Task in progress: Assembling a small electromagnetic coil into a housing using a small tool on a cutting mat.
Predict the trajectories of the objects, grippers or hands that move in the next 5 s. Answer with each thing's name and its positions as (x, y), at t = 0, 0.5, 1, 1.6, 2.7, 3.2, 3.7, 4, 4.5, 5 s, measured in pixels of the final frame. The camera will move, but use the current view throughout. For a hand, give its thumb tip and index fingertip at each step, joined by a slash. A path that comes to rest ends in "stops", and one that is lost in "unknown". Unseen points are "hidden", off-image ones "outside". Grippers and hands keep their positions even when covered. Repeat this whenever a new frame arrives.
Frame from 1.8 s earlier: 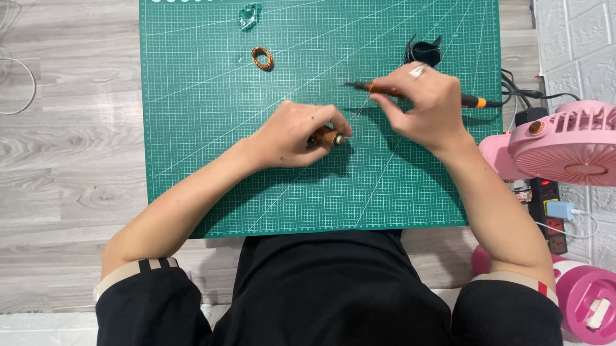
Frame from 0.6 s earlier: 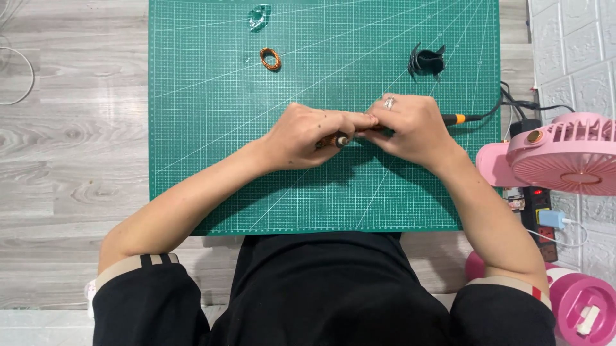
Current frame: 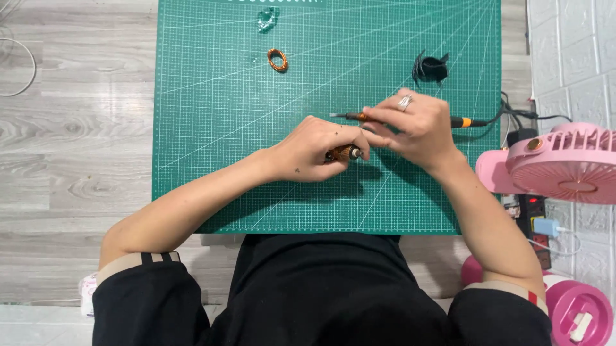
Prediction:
black and orange soldering iron: (406, 119) (403, 131) (407, 139) (406, 130) (416, 117) (409, 115) (397, 131) (403, 130) (396, 122) (400, 141)
dark hand tool with copper coil collar: (340, 153) (337, 143) (336, 141) (332, 135) (328, 131) (327, 142) (319, 118) (324, 126) (323, 134) (322, 128)
left hand: (348, 154)/(365, 157) (338, 131)/(351, 137) (332, 124)/(344, 135) (332, 129)/(346, 137) (332, 134)/(369, 130) (329, 144)/(367, 148) (318, 124)/(355, 106) (322, 132)/(357, 120) (325, 143)/(361, 139) (324, 138)/(361, 130)
right hand: (368, 114)/(367, 113) (361, 135)/(370, 138) (370, 144)/(366, 139) (371, 135)/(366, 130) (390, 110)/(397, 110) (381, 109)/(385, 104) (366, 134)/(363, 125) (380, 132)/(372, 123) (374, 124)/(373, 127) (380, 148)/(386, 154)

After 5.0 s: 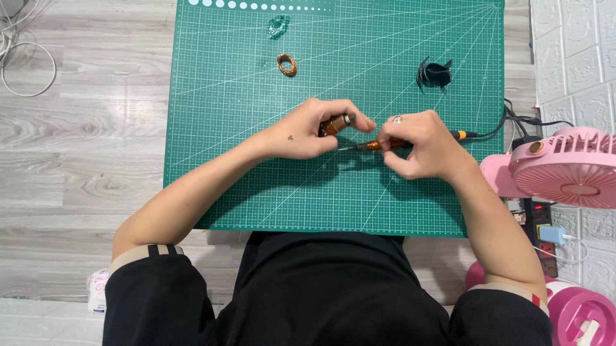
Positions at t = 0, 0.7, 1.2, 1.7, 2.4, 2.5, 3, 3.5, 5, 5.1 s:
black and orange soldering iron: (402, 142) (403, 143) (410, 137) (413, 120) (408, 117) (404, 121) (410, 128) (408, 131) (407, 118) (407, 118)
dark hand tool with copper coil collar: (327, 128) (325, 125) (334, 133) (334, 137) (326, 128) (325, 128) (316, 116) (317, 119) (323, 124) (324, 124)
left hand: (329, 137)/(365, 130) (332, 138)/(368, 119) (341, 145)/(378, 122) (340, 150)/(373, 134) (335, 141)/(366, 117) (335, 141)/(364, 116) (328, 125)/(356, 97) (330, 131)/(358, 94) (332, 138)/(364, 89) (333, 139)/(364, 88)
right hand: (383, 149)/(389, 154) (377, 150)/(382, 145) (378, 137)/(380, 132) (391, 117)/(398, 109) (382, 112)/(377, 106) (378, 119)/(378, 111) (388, 129)/(381, 124) (382, 135)/(380, 128) (387, 113)/(382, 107) (387, 114)/(383, 105)

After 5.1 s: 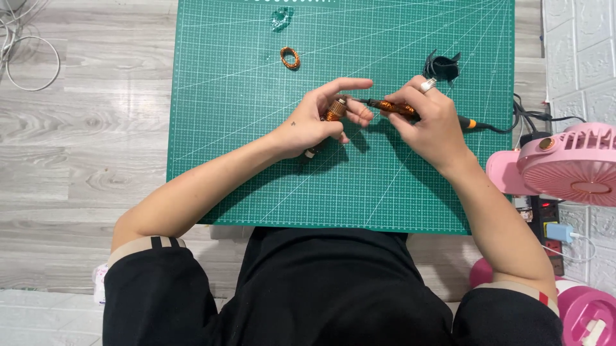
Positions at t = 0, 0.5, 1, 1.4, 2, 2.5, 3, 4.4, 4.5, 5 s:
dark hand tool with copper coil collar: (328, 118) (322, 118) (336, 125) (341, 133) (337, 130) (331, 124) (329, 120) (323, 125) (324, 125) (322, 131)
left hand: (338, 134)/(370, 81) (332, 127)/(366, 76) (339, 140)/(380, 82) (334, 144)/(383, 90) (333, 145)/(377, 89) (336, 137)/(373, 75) (338, 134)/(355, 57) (332, 139)/(365, 74) (332, 139)/(365, 76) (329, 140)/(370, 94)
right hand: (394, 108)/(390, 99) (377, 129)/(377, 122) (386, 121)/(380, 113) (390, 119)/(387, 113) (396, 110)/(381, 95) (398, 97)/(385, 92) (381, 127)/(371, 116) (383, 111)/(375, 116) (383, 114)/(376, 118) (385, 119)/(376, 123)

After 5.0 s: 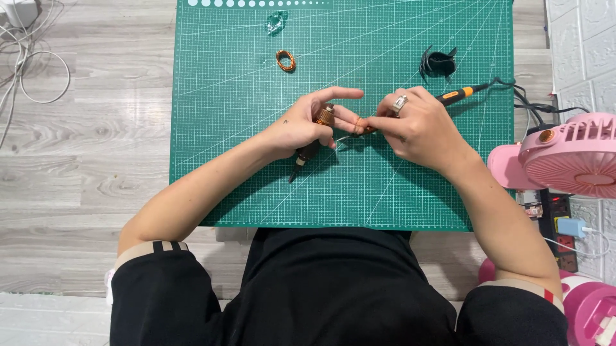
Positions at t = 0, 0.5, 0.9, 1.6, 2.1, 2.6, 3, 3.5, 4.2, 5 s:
black and orange soldering iron: (412, 111) (408, 114) (404, 112) (436, 98) (434, 87) stops
dark hand tool with copper coil collar: (318, 132) (313, 132) (312, 134) (305, 123) (317, 129) (311, 123) stops
left hand: (325, 141)/(363, 93) (323, 137)/(357, 96) (324, 136)/(355, 97) (316, 116)/(331, 98) (327, 127)/(347, 112) (325, 114)/(342, 95) (326, 115)/(343, 92) (327, 117)/(346, 93) (325, 116)/(342, 94) (339, 106)/(348, 92)
right hand: (380, 117)/(370, 122) (381, 121)/(368, 127) (383, 114)/(372, 111) (414, 105)/(399, 91) (354, 125)/(351, 114) (416, 73)/(403, 63) (425, 65)/(406, 66) (364, 105)/(361, 108) (442, 66)/(436, 48) (370, 99)/(364, 104)

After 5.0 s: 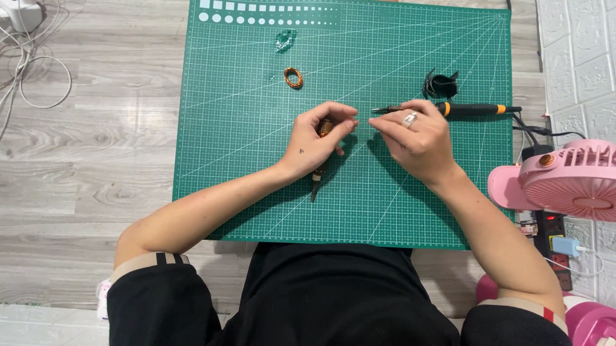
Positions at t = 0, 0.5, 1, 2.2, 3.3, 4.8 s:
dark hand tool with copper coil collar: (322, 142) (321, 145) (320, 148) (322, 152) (304, 130) (339, 178)
left hand: (348, 125)/(357, 112) (349, 118)/(354, 112) (345, 115)/(349, 109) (331, 113)/(338, 100) (307, 103)/(318, 116) (361, 164)/(373, 177)
right hand: (379, 119)/(373, 123) (449, 89)/(438, 79) (472, 88)/(461, 72) (516, 88)/(515, 59) (484, 86)/(487, 64) (372, 164)/(371, 159)

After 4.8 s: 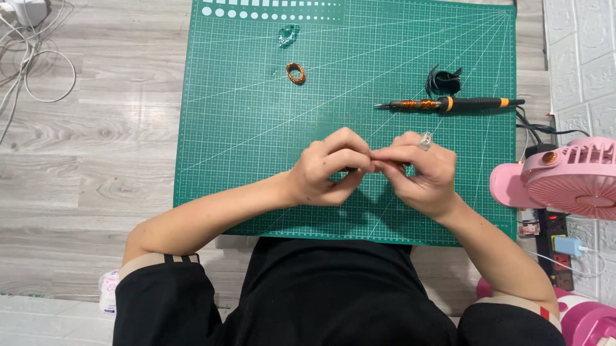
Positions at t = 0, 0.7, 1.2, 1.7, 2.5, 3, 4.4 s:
dark hand tool with copper coil collar: (339, 173) (339, 128) (348, 142) (343, 134) (344, 130) (356, 147) (351, 129)
left hand: (360, 159)/(373, 172) (354, 126)/(371, 104) (360, 144)/(374, 143) (356, 140)/(362, 126) (358, 134)/(363, 133) (373, 151)/(379, 149) (369, 141)/(363, 118)
right hand: (372, 159)/(370, 154) (374, 152)/(359, 153) (394, 145)/(373, 157) (397, 143)/(371, 151) (396, 137)/(372, 147) (394, 133)/(381, 143) (389, 132)/(378, 135)

